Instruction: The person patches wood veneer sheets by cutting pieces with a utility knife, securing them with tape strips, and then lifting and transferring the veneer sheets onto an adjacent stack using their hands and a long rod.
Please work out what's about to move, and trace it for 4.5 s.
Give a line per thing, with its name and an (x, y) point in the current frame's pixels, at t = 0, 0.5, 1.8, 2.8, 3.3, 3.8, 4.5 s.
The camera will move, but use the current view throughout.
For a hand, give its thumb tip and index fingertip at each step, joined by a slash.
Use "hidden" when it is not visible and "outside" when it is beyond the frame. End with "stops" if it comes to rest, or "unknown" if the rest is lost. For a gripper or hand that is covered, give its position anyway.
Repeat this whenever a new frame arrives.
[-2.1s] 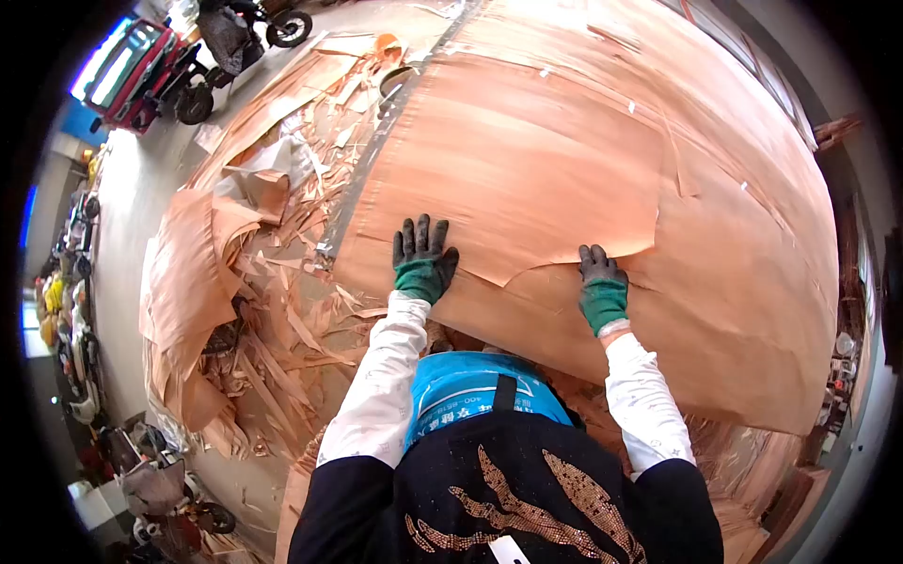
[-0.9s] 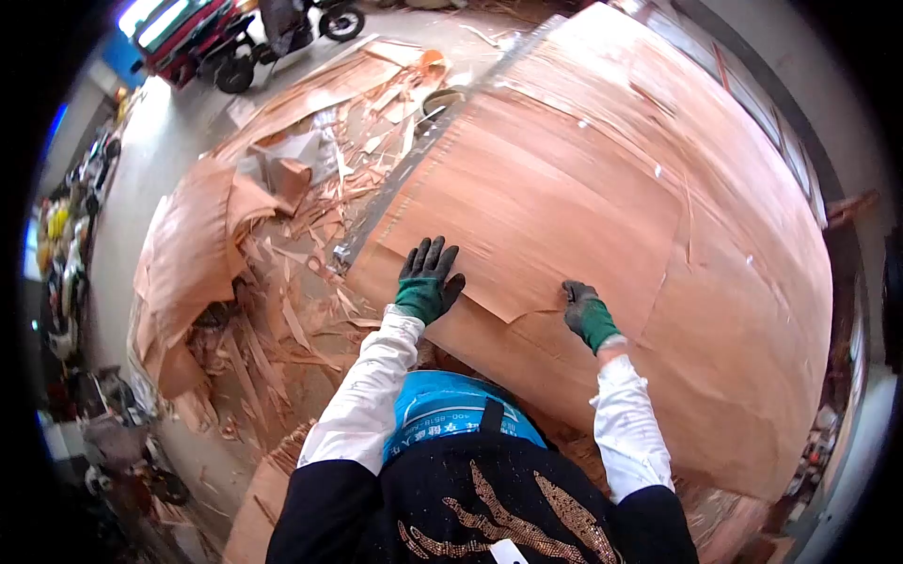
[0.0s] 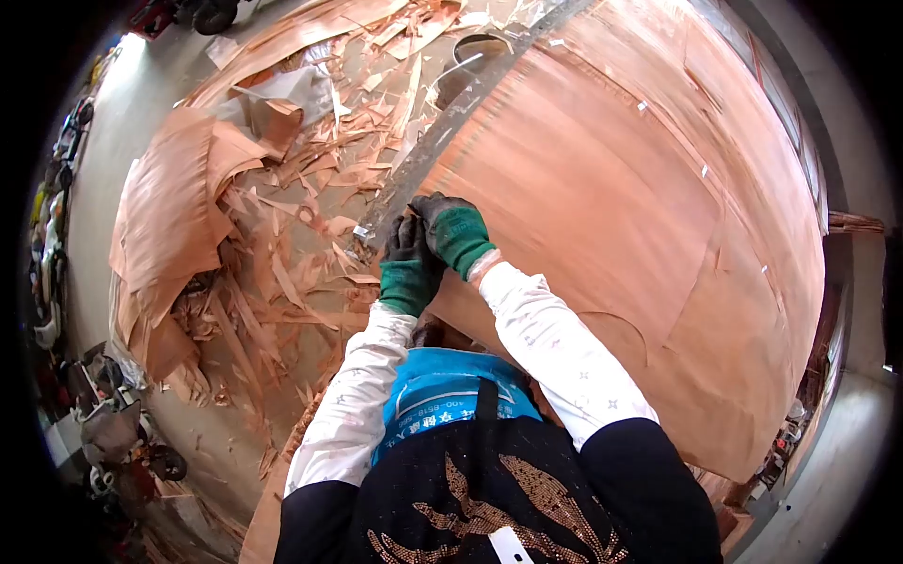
utility knife: hidden hidden (614, 315) (689, 357) hidden hidden (652, 374)
narrow veneer offcut: hidden hidden (511, 287) (511, 287) (530, 293) hidden hidden
left hand: (441, 255)/(425, 218) (391, 217)/(362, 208) (496, 268)/(486, 237) (487, 263)/(479, 234) (508, 272)/(513, 244) (679, 462)/(692, 439) (661, 375)/(654, 370)
right hand: (427, 218)/(420, 205) (430, 224)/(418, 213) (582, 308)/(573, 298) (662, 344)/(660, 342) (651, 375)/(653, 360) (649, 404)/(645, 395) (656, 377)/(653, 371)

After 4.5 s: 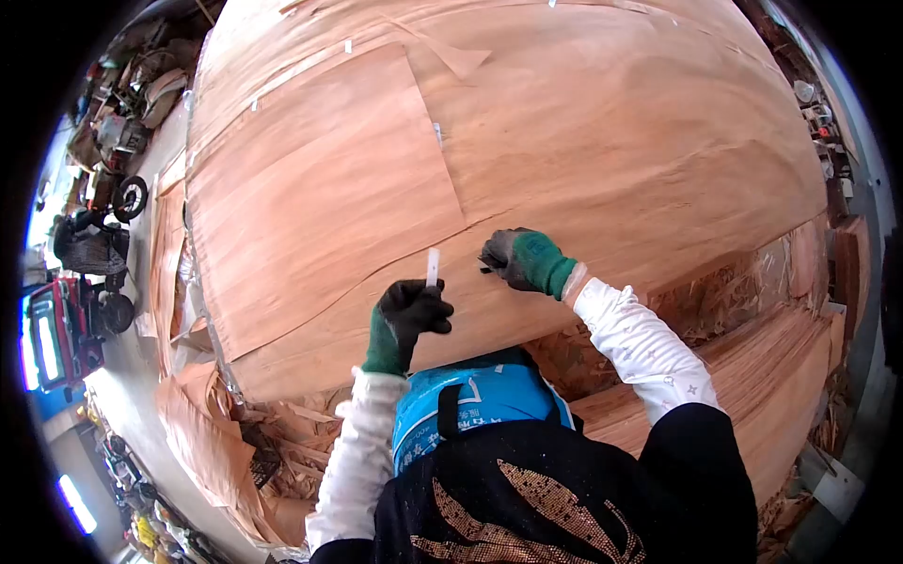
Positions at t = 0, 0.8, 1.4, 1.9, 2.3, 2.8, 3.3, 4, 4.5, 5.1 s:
utility knife: (488, 268) (475, 248) (545, 258) (466, 266) (407, 274) (401, 276) (398, 277) (296, 294) (249, 303) (487, 204)
white tape strip: (433, 262) (452, 239) (453, 228) stops
left hand: (433, 291)/(435, 288) (455, 250)/(454, 253) (450, 257)/(449, 256) (315, 301)/(314, 286) (341, 302)/(312, 286) (301, 340)/(277, 323) (264, 356)/(239, 344) (263, 354)/(234, 343) (265, 352)/(237, 343) (271, 349)/(238, 335)
right hand: (499, 265)/(489, 262) (477, 247)/(462, 228) (481, 266)/(455, 239) (461, 269)/(437, 246) (355, 301)/(338, 289) (360, 312)/(333, 296) (376, 307)/(339, 301) (225, 345)/(213, 339) (229, 337)/(229, 336) (425, 219)/(418, 217)

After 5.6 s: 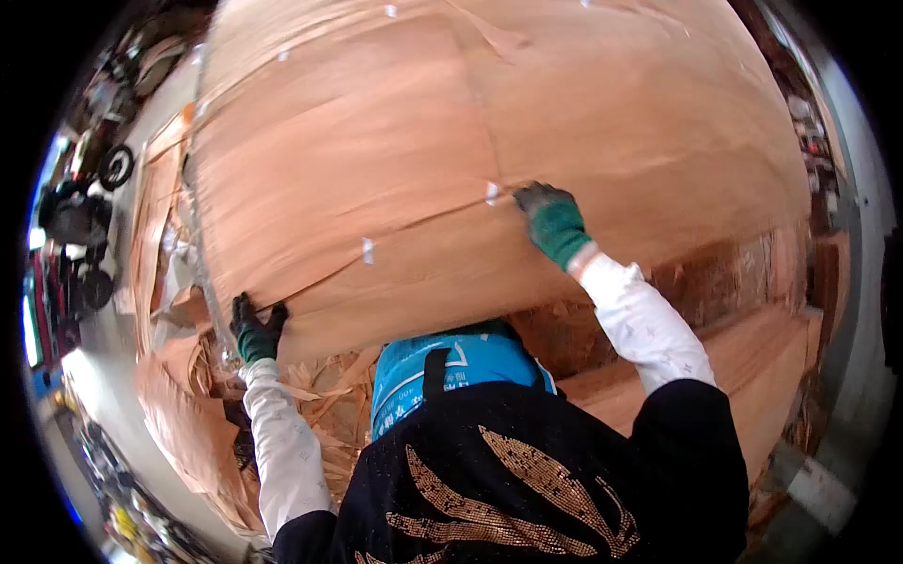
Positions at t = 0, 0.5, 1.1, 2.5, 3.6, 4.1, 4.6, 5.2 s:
small rectangular veneer piece: (341, 148) (341, 148) (358, 167) (315, 25) stops
utility knife: hidden hidden hidden hidden hidden (233, 312) (269, 294) (276, 299)
white tape strip: hidden hidden hidden hidden (206, 361) (212, 305) (221, 297) (224, 299)
white tape strip: hidden hidden hidden hidden hidden hidden (220, 319) (228, 356)
left hand: (280, 307)/(244, 295) (278, 312)/(238, 299) (240, 335)/(228, 303) (207, 340)/(202, 322) (204, 377)/(210, 380) (209, 323)/(216, 310) (213, 335)/(211, 330) (230, 375)/(233, 364)
right hand: (528, 204)/(522, 201) (292, 221)/(302, 217) (264, 86)/(268, 77) (258, 271)/(246, 248) (266, 267)/(252, 245) (237, 304)/(222, 296) (238, 312)/(225, 301) (297, 343)/(288, 341)

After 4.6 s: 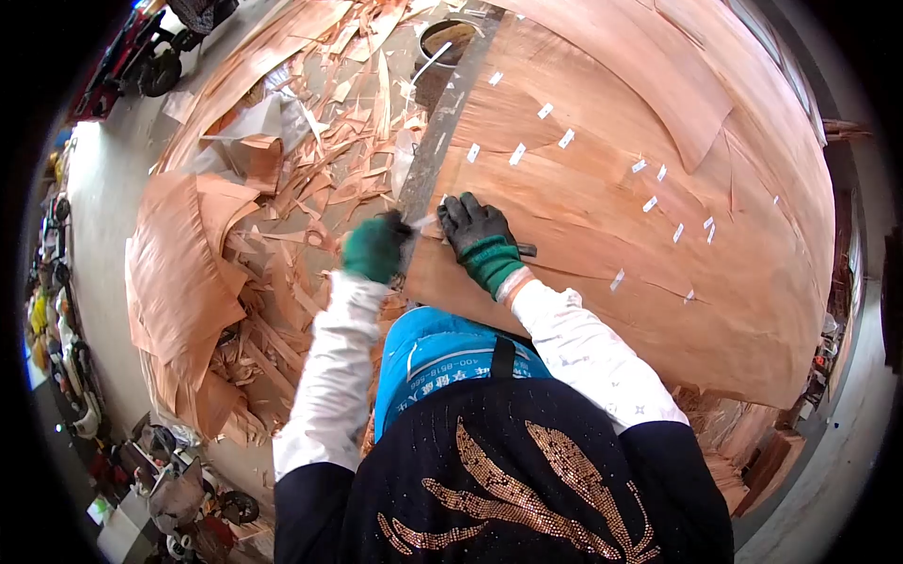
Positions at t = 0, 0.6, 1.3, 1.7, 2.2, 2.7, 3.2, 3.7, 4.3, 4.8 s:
utility knife: (523, 250) (528, 259) (534, 271) (560, 275) (612, 300) (636, 307) (612, 269) (699, 336) (687, 297) (716, 325)
white tape strip: (422, 221) (447, 279) (452, 236) stops
left hand: (399, 231)/(394, 222) (439, 303)/(441, 289) (446, 278)/(439, 259) (450, 303)/(450, 293) (548, 294)/(538, 280) (568, 242)/(562, 237) (525, 224)/(517, 224) (662, 280)/(656, 270) (659, 267)/(655, 260) (708, 291)/(689, 274)
right hand: (457, 233)/(447, 209) (506, 308)/(492, 299) (463, 271)/(455, 243) (498, 261)/(492, 244) (560, 297)/(552, 274) (590, 278)/(587, 258) (559, 247)/(559, 222) (679, 292)/(681, 280) (659, 274)/(662, 258) (705, 289)/(705, 278)

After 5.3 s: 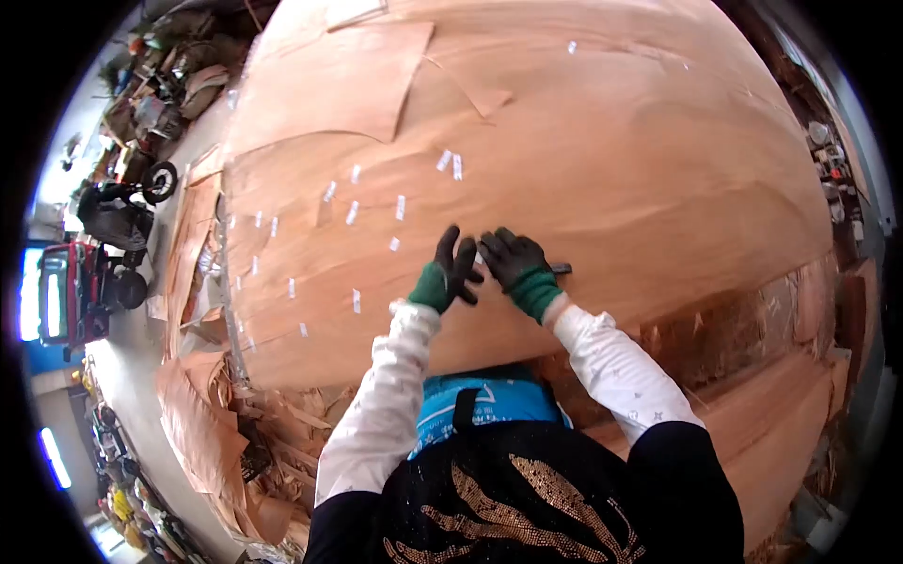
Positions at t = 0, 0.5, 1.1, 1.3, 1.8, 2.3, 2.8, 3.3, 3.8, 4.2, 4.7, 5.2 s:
small rectangular veneer piece: (332, 85) (332, 85) (332, 85) (332, 85) (332, 85) (332, 85) (308, 89) (332, 88) (296, 50) (300, 48) (293, 59) (293, 59)
utility knife: (559, 268) hidden hidden hidden outside hidden hidden hidden hidden (185, 317) hidden hidden
long bamboo rod: hidden hidden outside outside outside outside hidden hidden hidden (221, 199) (165, 142) (161, 145)
left hand: (470, 252)/(454, 234) (298, 341)/(299, 330) (269, 327)/(266, 303) (276, 332)/(271, 309) (269, 308)/(267, 286) (275, 332)/(274, 303) (229, 183)/(232, 143) (231, 144)/(231, 140) (208, 89)/(210, 85) (224, 68)/(225, 58) (219, 156)/(231, 138) (213, 165)/(231, 153)
right hand: (495, 264)/(483, 246) (483, 278)/(467, 254) (344, 447)/(344, 434) (360, 482)/(366, 472) outside outside (326, 546)/(328, 539) (270, 507)/(277, 512) (206, 431)/(214, 434) (178, 321)/(187, 320) (165, 286)/(174, 280) (168, 294)/(178, 289)

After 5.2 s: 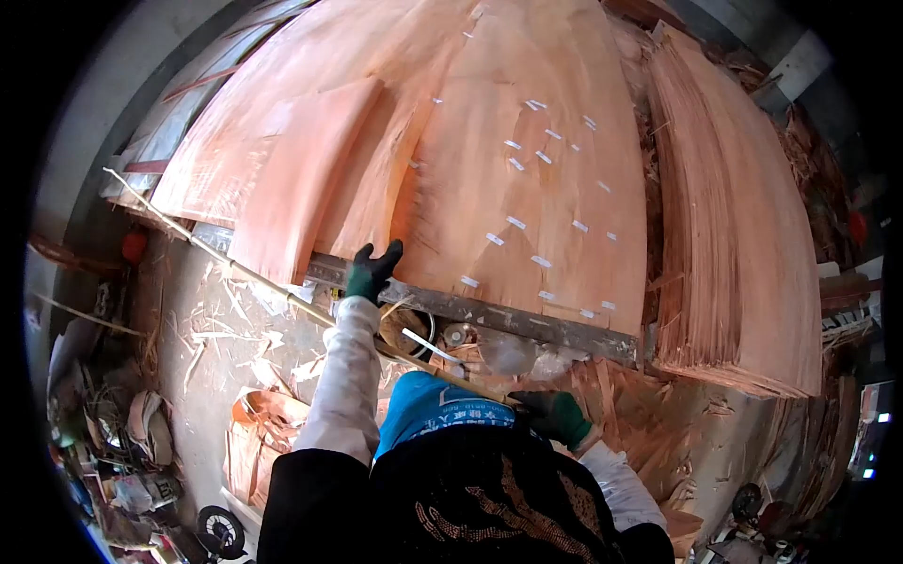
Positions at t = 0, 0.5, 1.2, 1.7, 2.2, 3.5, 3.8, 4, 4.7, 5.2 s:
large veneer sheet: (525, 127) (545, 130) (571, 105) (587, 117) (719, 179) (847, 277) (839, 295) (833, 297) (804, 302) (804, 302)
utility knife: hidden hidden hidden hidden (733, 389) (829, 403) (820, 406) (815, 405) (799, 408) (806, 400)
long bamboo rod: (289, 296) (345, 255) (622, 343) (622, 313) hidden (837, 410) (834, 417) (831, 415) (818, 388) (819, 381)
left hand: (397, 246)/(375, 250) (418, 220)/(414, 221) (414, 171)/(410, 162) (414, 255)/(407, 256) (607, 295)/(600, 283) (797, 342)/(792, 337) (790, 345)/(784, 342) (786, 346)/(779, 344) (681, 331)/(671, 338) (699, 337)/(691, 341)
right hand: (518, 414)/(514, 396) (531, 414)/(529, 401) (593, 405)/(598, 398) (573, 336)/(565, 333) (745, 342)/(736, 341) (837, 386)/(834, 382) (826, 389)/(822, 391) (820, 390)/(817, 394) (801, 397)/(799, 397) (808, 391)/(811, 380)

